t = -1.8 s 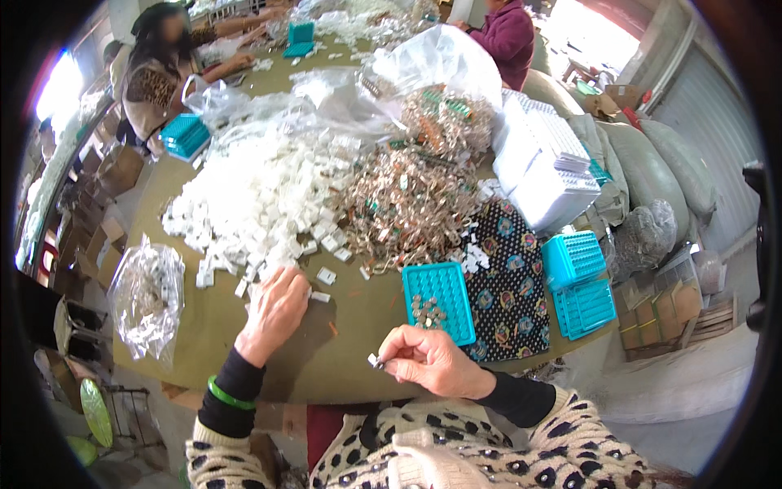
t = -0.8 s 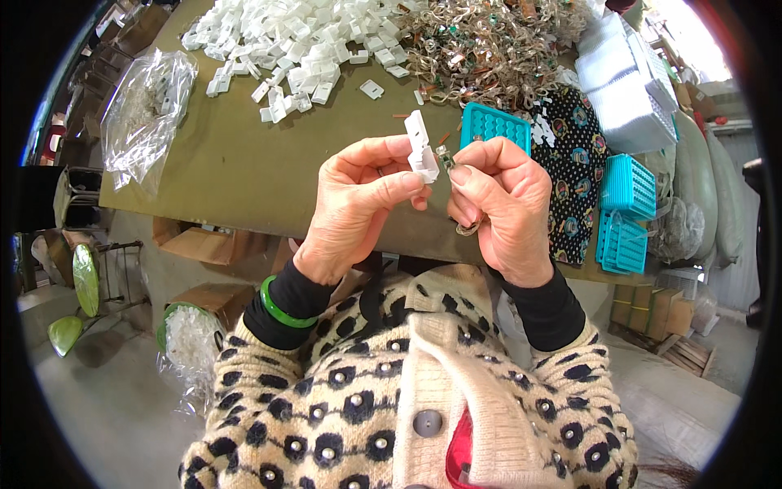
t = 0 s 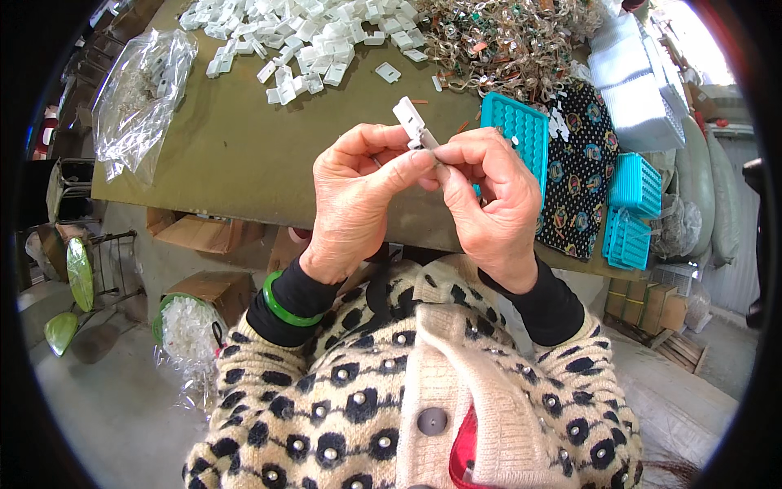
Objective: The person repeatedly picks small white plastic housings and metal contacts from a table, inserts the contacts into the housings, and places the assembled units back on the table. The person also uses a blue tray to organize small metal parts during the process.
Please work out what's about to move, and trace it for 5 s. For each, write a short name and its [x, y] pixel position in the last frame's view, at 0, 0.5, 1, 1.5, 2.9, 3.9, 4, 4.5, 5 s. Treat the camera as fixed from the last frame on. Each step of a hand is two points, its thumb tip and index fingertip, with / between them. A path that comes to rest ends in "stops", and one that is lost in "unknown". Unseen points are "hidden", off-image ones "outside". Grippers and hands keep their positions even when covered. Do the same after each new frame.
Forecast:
white hinged plastic housing: [415, 126] [421, 143] [412, 138] [417, 142] [425, 166] [448, 143] [446, 144] [447, 153] [437, 170]
small circuit board with coiled LED wire: [430, 152] [430, 149] [421, 152] [432, 156] [422, 174] [441, 156] [439, 158] [442, 172] [437, 184]
silver button batteries: hidden hidden hidden hidden hidden hidden [496, 134] [451, 169] hidden
left hand: [421, 160]/[411, 135] [419, 155]/[408, 145] [414, 151]/[410, 138] [424, 157]/[407, 126] [426, 184]/[431, 165] [445, 167]/[447, 140] [446, 168]/[444, 141] [448, 183]/[448, 155] [438, 180]/[431, 176]
right hand: [445, 168]/[445, 159] [440, 162]/[452, 157] [437, 169]/[444, 175] [442, 169]/[457, 171] [515, 141]/[520, 137] [503, 141]/[507, 138] [502, 135]/[504, 131] [460, 176]/[462, 163] [516, 150]/[511, 136]

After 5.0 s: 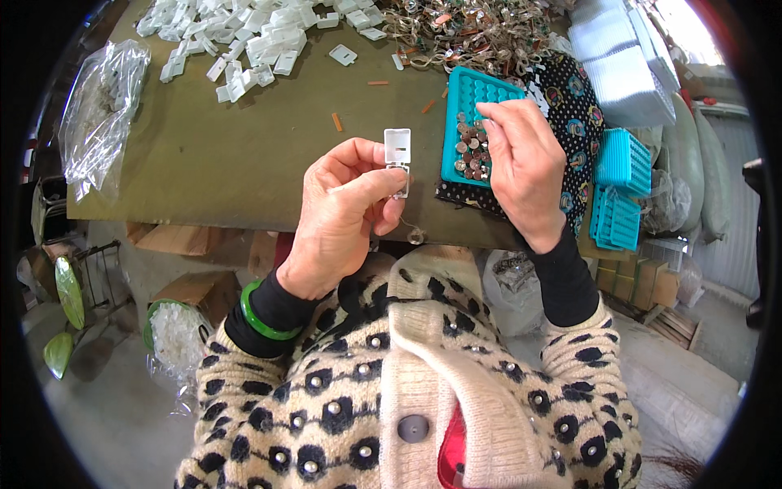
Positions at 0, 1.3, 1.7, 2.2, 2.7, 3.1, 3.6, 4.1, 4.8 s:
white hinged plastic housing: [397, 156] [425, 139] [434, 159] [419, 162] [433, 183] [450, 194] [466, 198] [451, 192] [409, 171]
small circuit board with coiled LED wire: [398, 172] [417, 155] [424, 179] [407, 174] [423, 183] hidden hidden hidden hidden
bunch of white plastic tabs: [537, 100] [537, 100] [537, 100] [537, 100] [537, 100] [537, 100] [537, 100] [537, 100] [532, 144]
silver button batteries: hidden hidden hidden [414, 187] [434, 196] hidden hidden hidden hidden
silver button battery: hidden [430, 155] [424, 162] [415, 173] hidden hidden hidden hidden hidden
left hand: [398, 168]/[392, 163] [405, 161]/[417, 139] [413, 189]/[420, 161] [393, 176]/[409, 155] [409, 190]/[418, 166] [423, 175]/[427, 170] [442, 175]/[441, 198] [428, 167]/[438, 183] [396, 167]/[402, 153]
right hand: [488, 128]/[481, 114] [436, 162]/[443, 154] [437, 174]/[444, 147] [435, 146]/[423, 114] [445, 159]/[444, 152] [429, 199]/[442, 163] [442, 203]/[467, 171] [429, 201]/[454, 168] [542, 151]/[533, 135]

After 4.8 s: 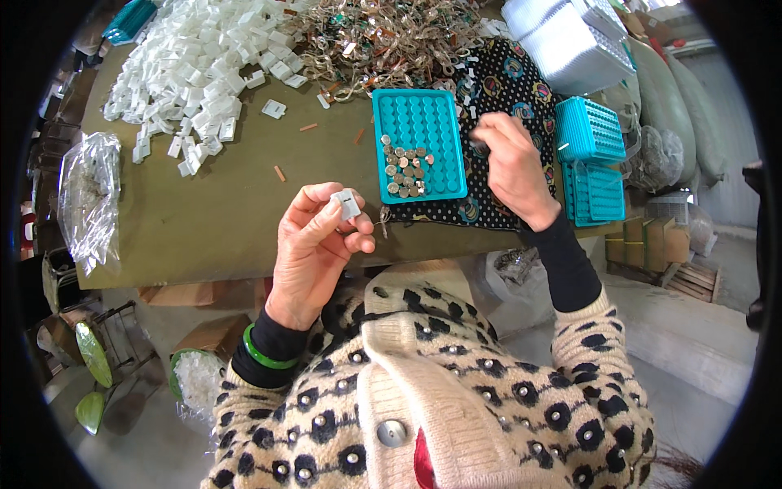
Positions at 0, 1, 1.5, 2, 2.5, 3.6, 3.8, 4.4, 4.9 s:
white hinged plastic housing: [346, 204] [361, 206] [364, 205] [359, 211] [345, 209] [312, 198] [289, 206] [278, 202] [286, 209]
small circuit board with coiled LED wire: hidden hidden hidden hidden hidden [327, 31] [322, 59] [311, 183] [322, 181]
small white plastic tab: hidden [490, 124] [383, 199] hidden hidden hidden hidden hidden hidden
left hand: [331, 205]/[337, 189] [344, 207]/[353, 180] [343, 201]/[360, 179] [340, 209]/[353, 187] [334, 203]/[339, 187] [298, 183]/[313, 178] [279, 176]/[291, 179] [318, 189]/[309, 170] [314, 191]/[309, 178]
right hand: [492, 145]/[478, 132] [492, 123]/[491, 120] [400, 195]/[392, 191] [374, 204]/[364, 204] [362, 199]/[354, 199] [333, 36]/[322, 37] [329, 68]/[313, 70] [329, 183]/[307, 170] [340, 182]/[331, 172]

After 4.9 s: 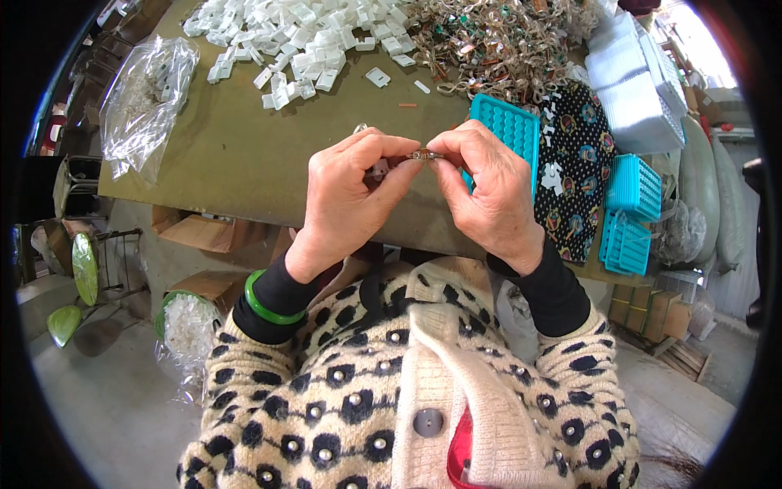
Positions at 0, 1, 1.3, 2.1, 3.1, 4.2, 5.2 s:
white hinged plastic housing: [378, 170] [371, 189] [374, 200] [253, 119] [303, 118] [398, 159] [385, 171]
white hinged plastic housing: hidden hidden hidden hidden [342, 97] [428, 134] [417, 146]
small circuit board with coiled LED wire: [423, 155] [407, 156] [411, 157] [428, 163] [424, 134] [458, 153] [431, 162]
small orange film strip: hidden [405, 165] [410, 169] hidden hidden [306, 96] [306, 96]
left hand: [411, 162]/[411, 148] [388, 154]/[390, 156] [387, 159]/[391, 165] [286, 100]/[280, 95] [335, 116]/[320, 101] [420, 168]/[423, 129] [419, 179]/[411, 156]
right hand: [437, 162]/[438, 149] [424, 169]/[421, 159] [426, 168]/[426, 166] [434, 177]/[435, 169] [437, 140]/[428, 135] [471, 159]/[473, 150] [448, 166]/[449, 163]

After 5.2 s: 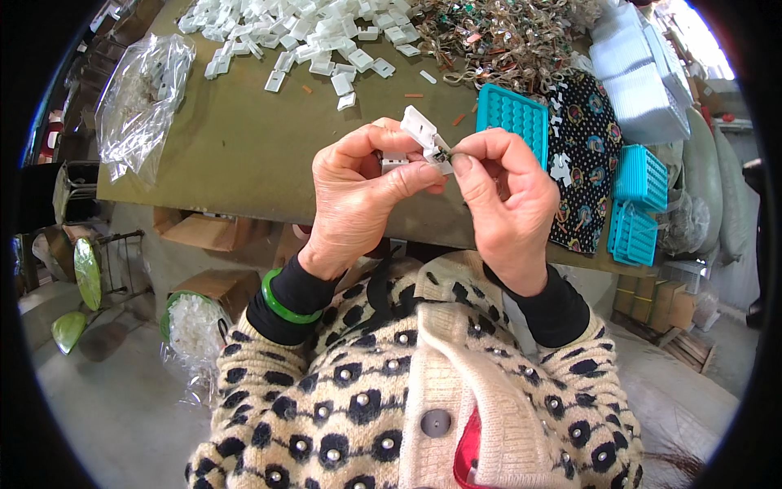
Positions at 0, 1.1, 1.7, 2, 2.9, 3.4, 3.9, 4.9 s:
white hinged plastic housing: [393, 164] [394, 156] hidden hidden [384, 165] [374, 165] [390, 168] [413, 172]
white hinged plastic housing: [426, 137] [425, 134] [417, 132] [414, 128] [412, 136] [404, 138] [423, 148] [436, 163]
small circuit board with coiled LED wire: [442, 154] [435, 147] [426, 143] [424, 140] [424, 148] [414, 153] [425, 172] [431, 172]
left hand: [429, 172]/[420, 147] [432, 154]/[418, 140] [418, 148]/[406, 140] [417, 144]/[403, 138] [417, 154]/[403, 141] [408, 155]/[398, 121] [415, 163]/[420, 151] [438, 185]/[445, 160]
right hand: [459, 157]/[460, 154] [460, 163]/[469, 161] [445, 186]/[458, 178] [450, 186]/[460, 175] [446, 165]/[454, 167] [430, 178]/[430, 181] [522, 161]/[528, 149] [520, 172]/[515, 163]

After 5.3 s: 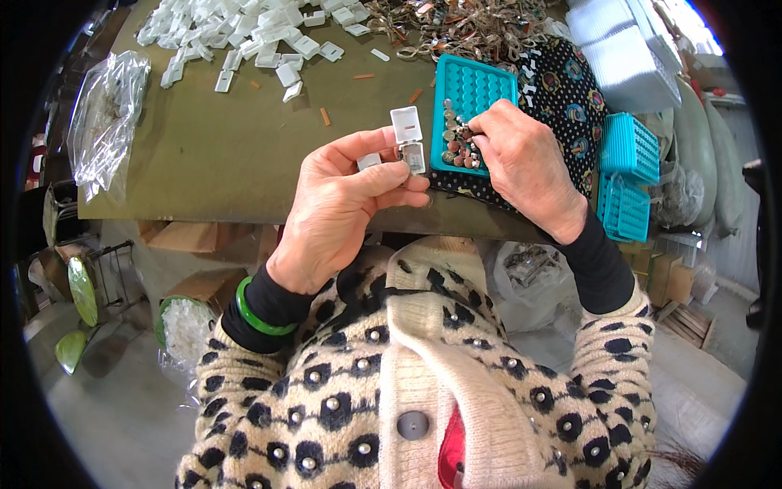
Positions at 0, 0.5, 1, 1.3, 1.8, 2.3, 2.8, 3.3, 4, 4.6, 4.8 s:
white hinged plastic housing: [369, 163] [360, 163] [362, 169] [360, 167] [381, 178] [376, 167] [371, 156] [368, 169] hidden hidden hidden
white hinged plastic housing: [409, 139] [404, 138] [408, 140] [397, 145] [406, 140] [413, 124] [413, 128] [416, 142] [397, 142] [415, 160] [424, 182]
small circuit board with coiled LED wire: [402, 155] [398, 153] [401, 157] [395, 160] [405, 162] [412, 139] [406, 143] [411, 163] [383, 148] [402, 154] hidden
silver button batteries: [470, 131] [431, 149] [408, 158] [410, 155] [414, 149] [419, 143] hidden hidden [391, 163] [414, 170] hidden
silver button battery: hidden hidden hidden hidden hidden [443, 120] [416, 138] [405, 143] [393, 149] hidden hidden
left hand: [401, 164]/[408, 133] [400, 166]/[404, 135] [405, 170]/[405, 142] [397, 169]/[392, 156] [398, 147]/[401, 144] [397, 139]/[412, 119] [392, 147]/[404, 130] [401, 168]/[401, 150] [368, 148]/[383, 139] [389, 161]/[394, 147] [399, 169]/[405, 160]
right hand: [488, 139]/[485, 138] [440, 158]/[440, 141] [419, 169]/[416, 157] [463, 118]/[454, 105] [455, 108]/[455, 98] [451, 122]/[456, 115] [424, 141]/[428, 131] [423, 165]/[428, 140] [415, 129]/[412, 107] [412, 175]/[410, 144] [410, 185]/[412, 149]

